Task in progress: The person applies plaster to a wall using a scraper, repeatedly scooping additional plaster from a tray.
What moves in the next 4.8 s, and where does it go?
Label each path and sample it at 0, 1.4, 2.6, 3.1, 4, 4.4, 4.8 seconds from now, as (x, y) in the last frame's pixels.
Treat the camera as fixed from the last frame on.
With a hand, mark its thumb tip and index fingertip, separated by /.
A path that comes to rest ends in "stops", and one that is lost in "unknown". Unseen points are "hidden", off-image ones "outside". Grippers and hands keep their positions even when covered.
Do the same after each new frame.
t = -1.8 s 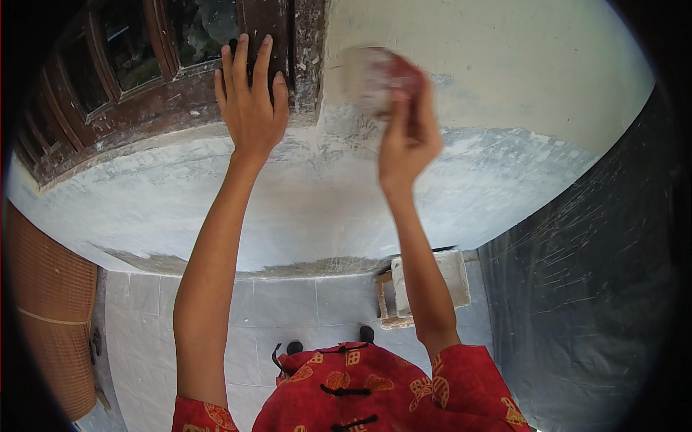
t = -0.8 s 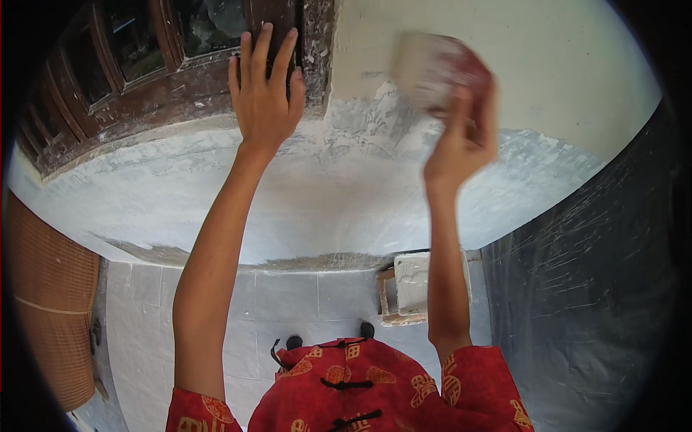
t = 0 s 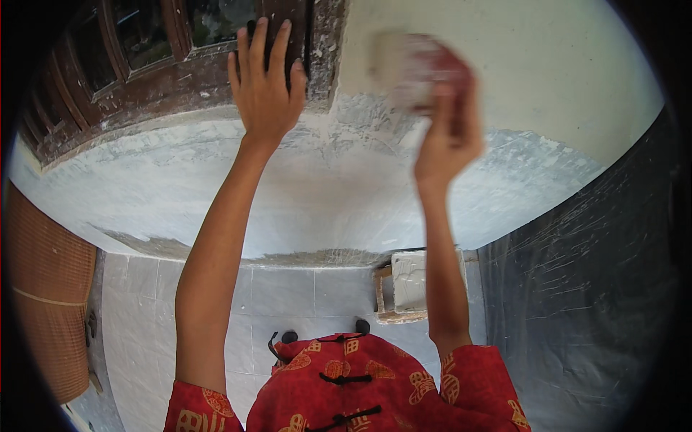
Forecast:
red plaster scraper: (424, 72) (394, 72) (392, 89) (391, 68) (443, 84) (490, 101) (492, 99)
left hand: (300, 61)/(293, 25) (292, 62)/(280, 27) (295, 63)/(282, 28) (291, 65)/(279, 29) (295, 65)/(283, 30) stops
right hand: (448, 89)/(472, 70) (420, 88)/(442, 68) (419, 108)/(436, 87) (418, 87)/(440, 68) (463, 105)/(485, 92) (498, 116)/(514, 108) (496, 111)/(514, 103)

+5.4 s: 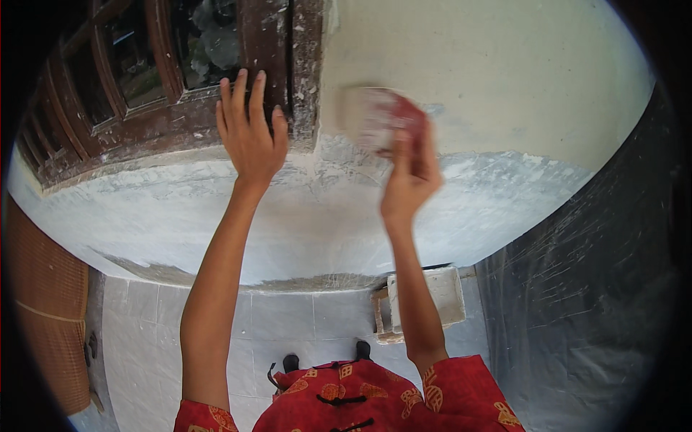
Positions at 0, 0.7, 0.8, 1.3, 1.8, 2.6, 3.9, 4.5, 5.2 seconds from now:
red plaster scraper: (384, 120) (447, 121) (469, 127) (445, 131) (434, 122) (494, 137) (538, 307) (450, 318) (416, 322)
left hand: (276, 107)/(263, 75) (274, 110)/(261, 77) (279, 110)/(267, 76) (277, 109)/(267, 75) (279, 108)/(267, 75) (263, 95)/(246, 56) (444, 291)/(446, 266) (394, 335)/(385, 324) (392, 337)/(384, 335)
right hand: (408, 134)/(426, 115) (455, 132)/(469, 120) (476, 138)/(491, 127) (457, 144)/(470, 129) (451, 139)/(467, 124) (515, 160)/(527, 144) (548, 314)/(549, 304) (457, 317)/(456, 311) (423, 319)/(419, 317)

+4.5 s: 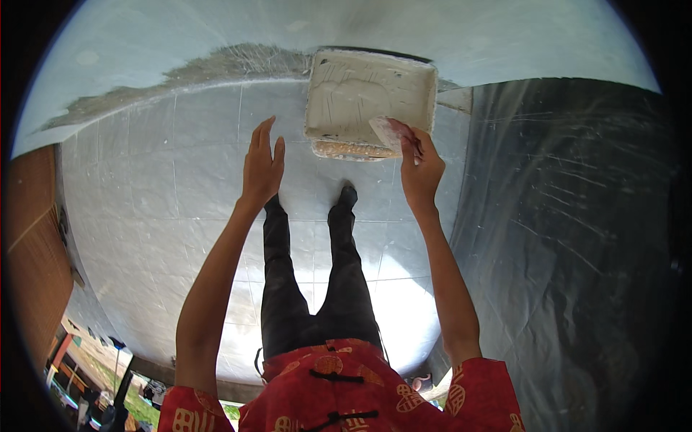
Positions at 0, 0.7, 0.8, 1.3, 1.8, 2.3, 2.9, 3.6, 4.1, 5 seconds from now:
red plaster scraper: (394, 136) (348, 130) (349, 130) (344, 133) (356, 129) (366, 10) hidden hidden hidden hidden
left hand: (282, 139)/(273, 118) (310, 146)/(304, 142) (312, 145)/(307, 142) (321, 142)/(312, 140) (315, 142)/(306, 142) (215, 43)/(191, 29) unknown
right hand: (407, 138)/(410, 128) (359, 128)/(354, 123) (359, 129)/(354, 125) (355, 130)/(347, 125) (362, 122)/(360, 113) outside unknown

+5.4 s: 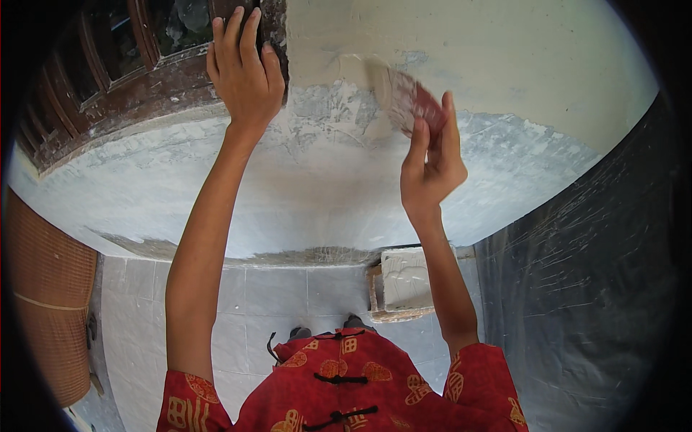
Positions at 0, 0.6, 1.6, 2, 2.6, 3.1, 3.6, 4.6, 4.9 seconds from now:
red plaster scraper: (407, 99) (467, 80) (402, 71) (386, 82) (416, 77) (456, 88) (484, 105) (393, 82) (474, 101)
right hand: (409, 123)/(426, 95) (471, 92)/(501, 74) (434, 86)/(462, 61) (420, 95)/(444, 73) (425, 88)/(452, 65) (463, 97)/(485, 80) (486, 115)/(506, 102) (411, 94)/(434, 68) (479, 109)/(498, 97)

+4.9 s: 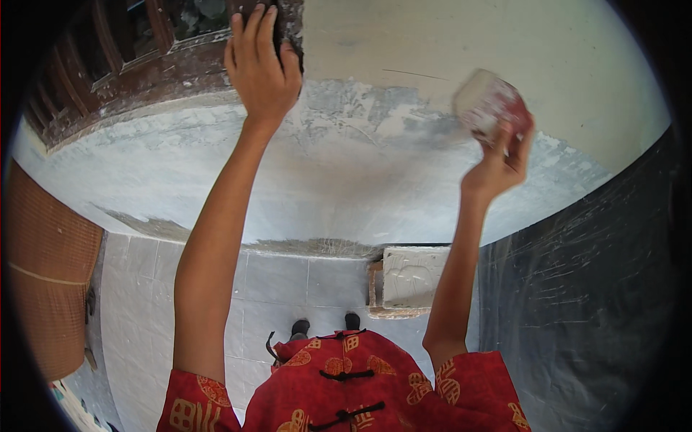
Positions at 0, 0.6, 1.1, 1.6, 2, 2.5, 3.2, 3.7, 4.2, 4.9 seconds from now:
red plaster scraper: (492, 108) (469, 95) (450, 95) (399, 47) (400, 73) (451, 92) (357, 72) (366, 73) (486, 103) (445, 86)
left hand: (290, 42)/(279, 9) (288, 43)/(276, 11) (280, 44)/(268, 14) (268, 46)/(254, 16) (272, 44)/(262, 15) (267, 48)/(253, 17) (276, 45)/(264, 15) (270, 48)/(255, 17) (274, 47)/(261, 15) (279, 47)/(264, 15)
right hand: (496, 116)/(516, 106) (482, 108)/(504, 95) (459, 102)/(481, 87) (407, 58)/(431, 31) (414, 86)/(435, 62) (457, 103)/(472, 86) (384, 89)/(401, 61) (388, 89)/(409, 65) (491, 114)/(508, 100) (468, 101)/(486, 84)

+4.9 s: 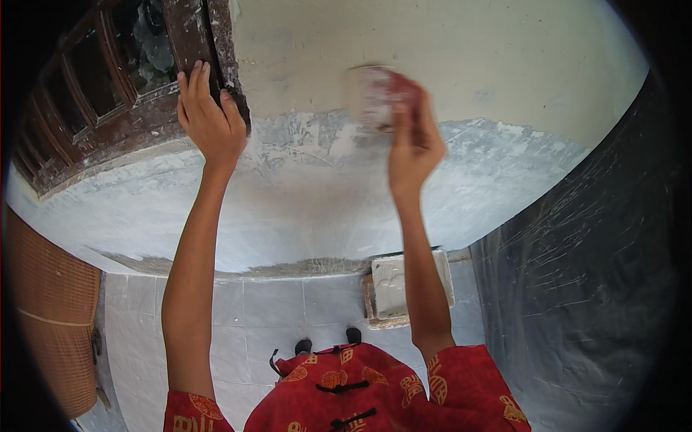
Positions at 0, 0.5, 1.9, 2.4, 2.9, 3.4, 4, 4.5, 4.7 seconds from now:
red plaster scraper: (384, 99) (390, 109) (374, 106) (384, 94) (514, 121) (544, 242) (526, 283) (480, 306) (461, 303)
left hand: (226, 90)/(207, 64) (224, 91)/(205, 65) (251, 120)/(230, 85) (289, 126)/(265, 89) (278, 149)/(237, 99) (324, 263)/(300, 219) (426, 315)/(417, 293) (390, 321)/(380, 309) (383, 324)/(371, 315)
right hand: (409, 109)/(426, 88) (405, 123)/(418, 104) (397, 115)/(410, 94) (402, 103)/(422, 81) (531, 138)/(539, 120) (557, 257)/(567, 234) (536, 287)/(537, 276) (485, 307)/(488, 299) (467, 304)/(469, 297)

